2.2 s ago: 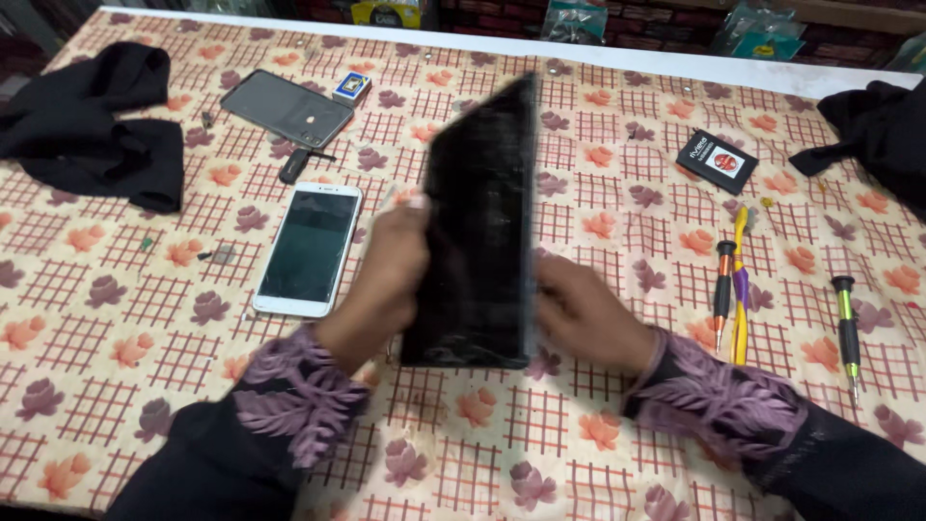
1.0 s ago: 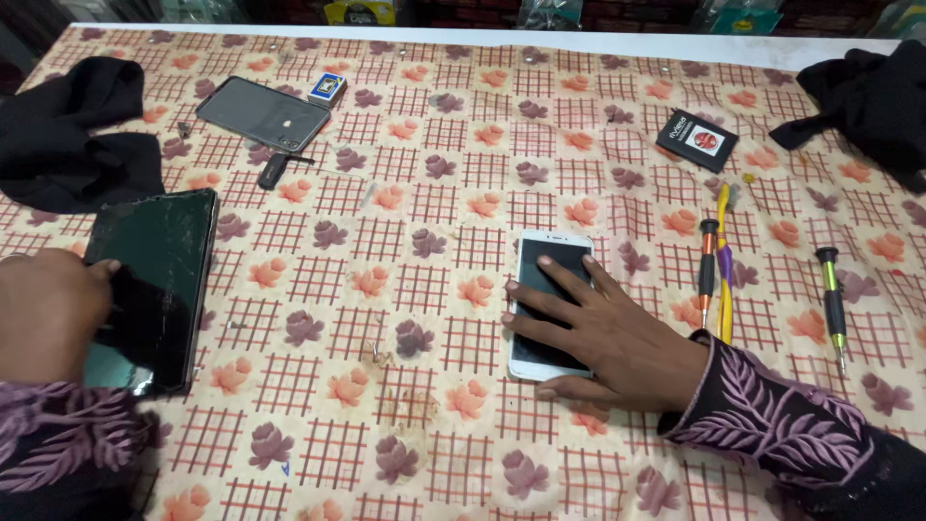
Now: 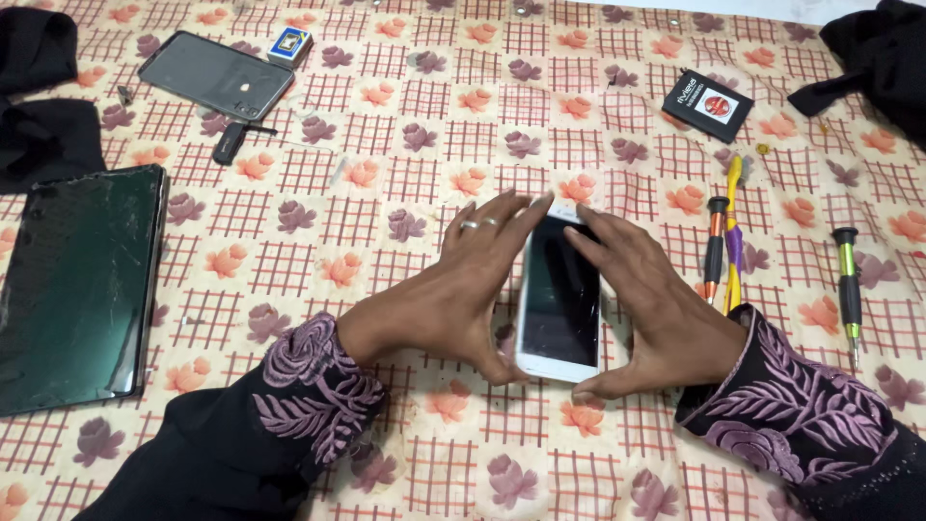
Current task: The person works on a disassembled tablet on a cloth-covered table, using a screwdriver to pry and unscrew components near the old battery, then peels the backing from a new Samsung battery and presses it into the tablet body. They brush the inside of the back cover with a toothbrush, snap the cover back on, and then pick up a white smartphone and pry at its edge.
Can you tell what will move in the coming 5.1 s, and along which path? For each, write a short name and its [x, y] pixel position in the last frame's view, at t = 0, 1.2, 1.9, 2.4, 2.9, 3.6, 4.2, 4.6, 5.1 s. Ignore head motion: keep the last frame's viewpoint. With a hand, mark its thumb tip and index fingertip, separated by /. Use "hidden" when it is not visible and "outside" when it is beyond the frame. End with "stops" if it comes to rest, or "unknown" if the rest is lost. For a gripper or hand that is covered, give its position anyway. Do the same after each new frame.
white smartphone: [561, 292] [568, 288] [570, 290] [576, 289] [583, 298] [585, 323] [583, 302] [573, 299] [568, 306]
left hand: [506, 391]/[539, 204] [568, 416]/[553, 190] [575, 410]/[552, 187] [579, 414]/[577, 192] [588, 274]/[564, 189] [597, 308]/[577, 216] [600, 266]/[538, 202] [599, 273]/[590, 250] [600, 272]/[594, 257]
right hand: [583, 394]/[575, 230] [605, 381]/[575, 238] [599, 366]/[572, 246] [615, 369]/[588, 244] [593, 330]/[596, 202] [612, 312]/[588, 219] [613, 297]/[598, 206] [600, 292]/[583, 197] [599, 300]/[577, 205]

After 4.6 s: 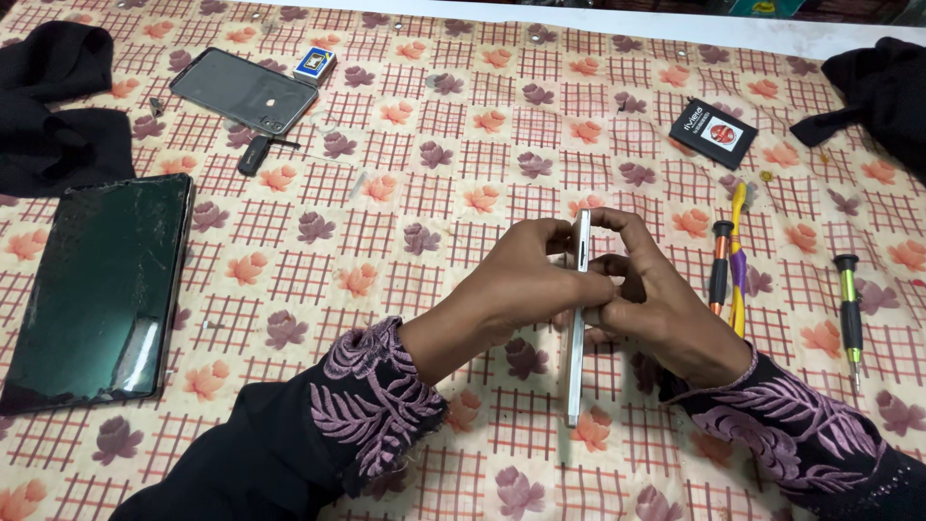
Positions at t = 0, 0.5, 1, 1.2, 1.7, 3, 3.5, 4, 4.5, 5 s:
white smartphone: [577, 316] [572, 322] [579, 325] [582, 327] [583, 331] [580, 332] [587, 337] [589, 295] [594, 280] [598, 304]
left hand: [604, 290]/[595, 268] [605, 289]/[599, 275] [616, 300]/[590, 280] [622, 303]/[599, 280] [618, 307]/[611, 260] [617, 310]/[581, 245] [623, 316]/[581, 233] [579, 254]/[521, 200] [590, 272]/[579, 184] [593, 265]/[579, 193]
right hand: [604, 309]/[589, 216] [603, 317]/[583, 224] [609, 341]/[579, 224] [616, 346]/[592, 232] [597, 352]/[580, 233] [612, 386]/[603, 242] [612, 390]/[614, 243] [608, 323]/[599, 237] [614, 313]/[604, 229] [603, 330]/[585, 254]

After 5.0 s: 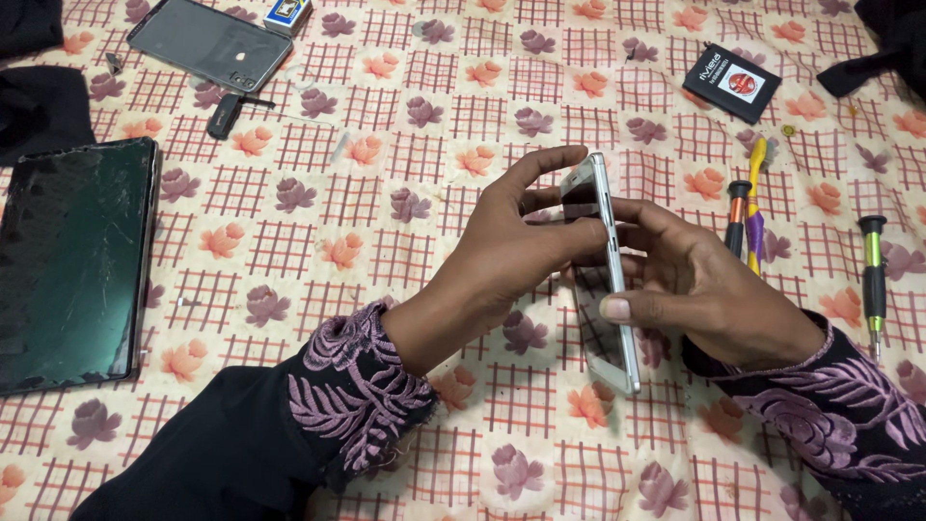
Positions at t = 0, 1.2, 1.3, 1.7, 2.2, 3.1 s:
left hand: [600, 232]/[585, 154] [614, 227]/[571, 172] [614, 229]/[572, 174] [623, 228]/[581, 174] [606, 217]/[583, 173] [626, 226]/[599, 172]
right hand: [609, 301]/[590, 220] [616, 237]/[585, 228] [615, 244]/[585, 237] [614, 261]/[607, 256] [632, 236]/[610, 198] [632, 206]/[605, 190]

